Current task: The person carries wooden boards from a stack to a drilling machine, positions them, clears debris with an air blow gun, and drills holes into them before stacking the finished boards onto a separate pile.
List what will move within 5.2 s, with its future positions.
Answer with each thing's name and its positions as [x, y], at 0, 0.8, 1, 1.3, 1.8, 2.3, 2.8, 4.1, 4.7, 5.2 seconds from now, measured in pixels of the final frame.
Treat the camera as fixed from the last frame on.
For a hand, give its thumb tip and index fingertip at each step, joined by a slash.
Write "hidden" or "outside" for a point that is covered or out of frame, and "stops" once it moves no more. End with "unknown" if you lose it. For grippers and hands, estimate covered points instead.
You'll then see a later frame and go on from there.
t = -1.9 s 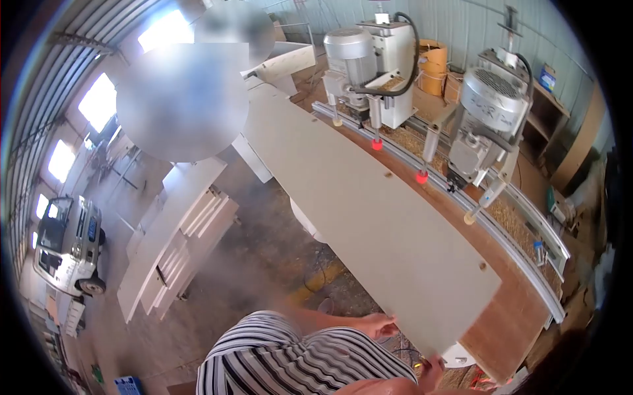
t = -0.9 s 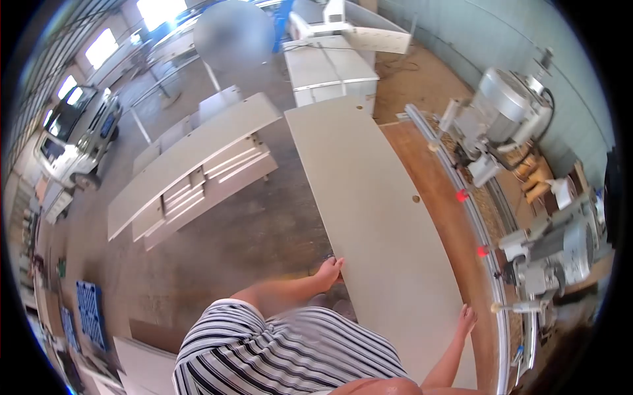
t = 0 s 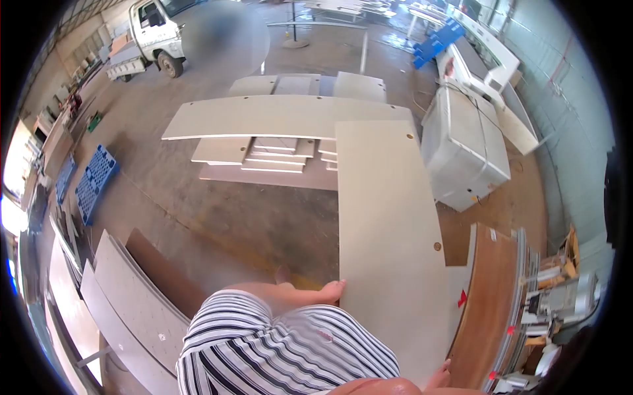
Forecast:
long cream wooden board: [394, 281] [257, 121] [255, 97] [254, 74] [122, 205] stops
cream wooden board with printed backing: [140, 301] [140, 301] [140, 301] [140, 301] [140, 301] [140, 301] [140, 301] [150, 347] [115, 338] [163, 369]
left hand: [343, 279]/[347, 287] [241, 173]/[249, 175] [237, 149]/[244, 151] [237, 122]/[241, 124] [241, 185]/[243, 188] [259, 292]/[262, 292] [254, 350]/[256, 347] [244, 373]/[245, 362] [195, 388]/outside outside
right hand: [447, 358]/[441, 368] [356, 123]/[367, 133] [331, 93]/[341, 100] [311, 67]/[320, 72] [288, 108]/[290, 107] [238, 179]/[241, 178] [193, 290]/[198, 289] [160, 332]/[164, 328] [149, 372]/[157, 368] [157, 322]/[165, 330]

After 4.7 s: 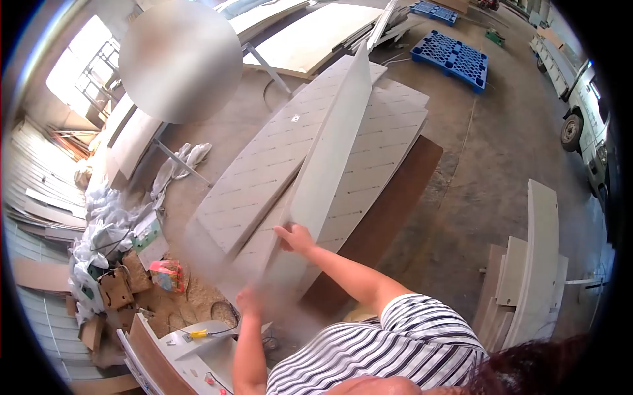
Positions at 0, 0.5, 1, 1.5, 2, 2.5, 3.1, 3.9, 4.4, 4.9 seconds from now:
cream wooden board with printed backing: [321, 178] [307, 266] [277, 375] outside [180, 392] [169, 383] [161, 372] [163, 392] outside outside
yellow air blow gun: [198, 335] [198, 335] [198, 335] [198, 335] [198, 335] [198, 335] [200, 328] outside outside outside
left hand: [270, 290]/[254, 288] [259, 375]/[238, 385] outside outside outside outside outside outside outside outside
right hand: [280, 231]/[288, 240] [347, 214]/[338, 223] [281, 305]/[278, 313] [223, 372]/[224, 376] [191, 354]/[193, 360] [146, 337]/[151, 344] [200, 332]/[199, 327] outside [178, 377]/[183, 377] [175, 375]/[181, 376]

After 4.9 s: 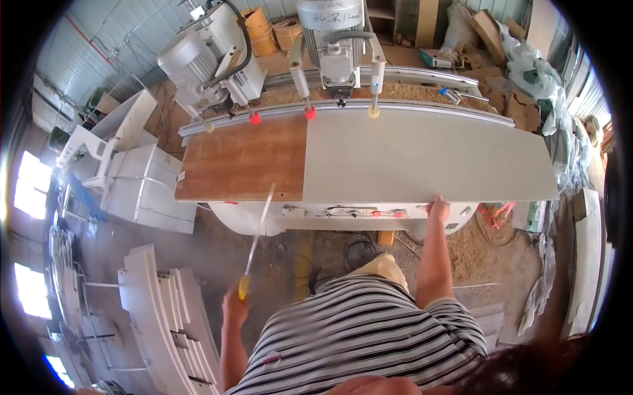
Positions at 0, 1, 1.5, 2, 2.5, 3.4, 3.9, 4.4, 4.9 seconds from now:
cream wooden board with printed backing: [430, 158] [438, 157] [439, 159] [439, 159] [439, 159] [420, 165] [348, 162] [339, 157] [339, 158]
yellow air blow gun: [243, 287] [272, 281] [286, 267] [293, 282] [290, 256] [260, 218] [257, 209] [255, 203] [277, 244]
left hand: [247, 291]/[244, 284] [279, 290]/[274, 289] [294, 279]/[289, 280] [297, 290]/[296, 290] [306, 260]/[306, 262] [274, 213]/[274, 215] [269, 207]/[271, 209] [268, 206]/[269, 210] [285, 252]/[281, 260]
right hand: [440, 193]/[433, 204] [449, 194]/[442, 199] [449, 195]/[440, 200] [451, 195]/[441, 201] [477, 193]/[466, 200] [456, 208]/[454, 207] [358, 206]/[356, 205] [349, 197]/[347, 197] [350, 196]/[348, 198]

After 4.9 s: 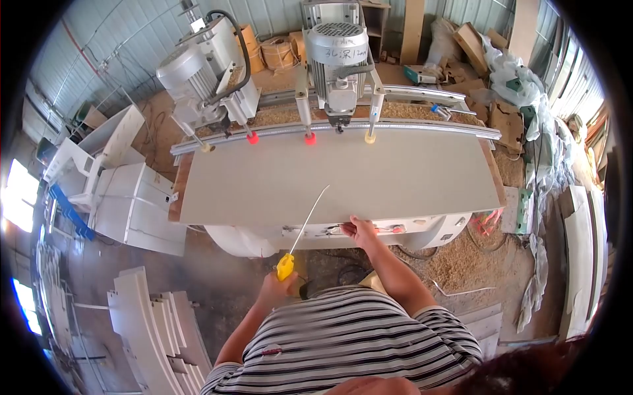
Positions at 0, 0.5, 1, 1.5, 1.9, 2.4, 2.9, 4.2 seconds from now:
cream wooden board with printed backing: [339, 178] [347, 177] [358, 177] [370, 175] [359, 179] [351, 174] [277, 182] [255, 182]
yellow air blow gun: [286, 266] [289, 270] [302, 299] [282, 278] [295, 275] [351, 256] [302, 281] [283, 285]
left hand: [295, 274]/[290, 282] [299, 279]/[295, 286] [305, 303]/[304, 305] [298, 281]/[300, 287] [308, 271]/[315, 276] [363, 262]/[351, 271] [312, 286]/[311, 294] [293, 293]/[287, 295]
right hand: [352, 215]/[350, 217] [359, 216]/[356, 223] [450, 212]/[438, 220] [480, 208]/[492, 190] [482, 214]/[487, 187] [453, 216]/[461, 193] [366, 223]/[375, 200] [349, 225]/[358, 201]

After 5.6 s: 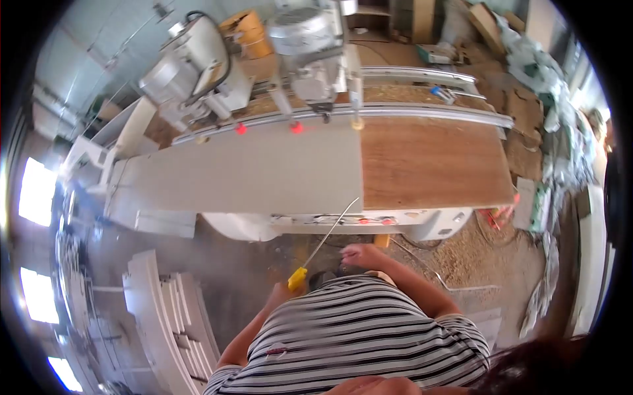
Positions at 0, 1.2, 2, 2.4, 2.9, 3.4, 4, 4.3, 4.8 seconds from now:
cream wooden board with printed backing: [242, 170] [288, 158] [278, 196] [266, 211] [258, 234] [208, 314] [169, 360] [156, 359] [158, 355]
yellow air blow gun: [298, 278] [439, 241] hidden hidden hidden hidden hidden hidden hidden
left hand: [302, 288]/[299, 288] [318, 204]/[322, 208] [350, 248]/[357, 246] [250, 248]/[258, 243] [257, 261]/[264, 257] [231, 335]/[238, 327] [207, 385]/[209, 378] [193, 382]/[195, 378] [160, 364]/[162, 362]
right hand: [348, 258]/[343, 252] [448, 235]/[442, 239] [430, 231]/[429, 230] [469, 204]/[480, 200] [365, 158]/[377, 155] [247, 223]/[263, 213] [140, 304]/[145, 293] [130, 315]/[133, 305] [125, 327]/[124, 320]

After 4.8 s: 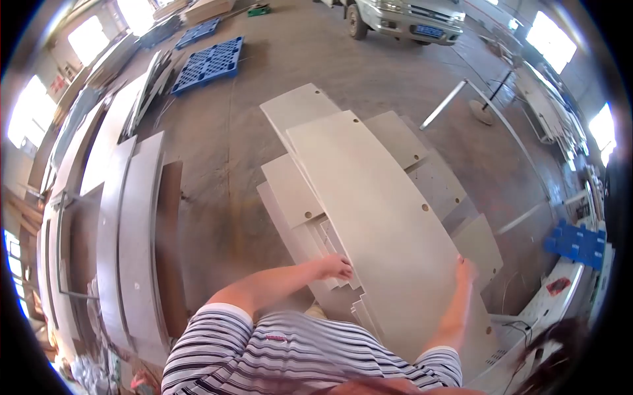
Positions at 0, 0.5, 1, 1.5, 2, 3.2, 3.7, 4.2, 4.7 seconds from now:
cream wooden board with printed backing: [391, 227] [328, 138] [328, 138] [328, 138] [328, 138] hidden hidden hidden hidden
cream wooden board with printed backing: [140, 247] [140, 247] [140, 247] [140, 247] [133, 270] [103, 308] [141, 387] outside outside
left hand: [349, 268]/[351, 269] [242, 327]/[243, 326] [212, 386]/[216, 385] [208, 384]/[212, 384] [193, 374]/[196, 374] [111, 382]/[111, 383] outside outside outside
right hand: [460, 257]/[465, 264] [323, 309]/[326, 309] [214, 314]/[222, 312] [154, 295]/[160, 295] [149, 285]/[153, 283] [138, 274]/[141, 283] [141, 338]/[146, 344] [154, 393]/outside outside

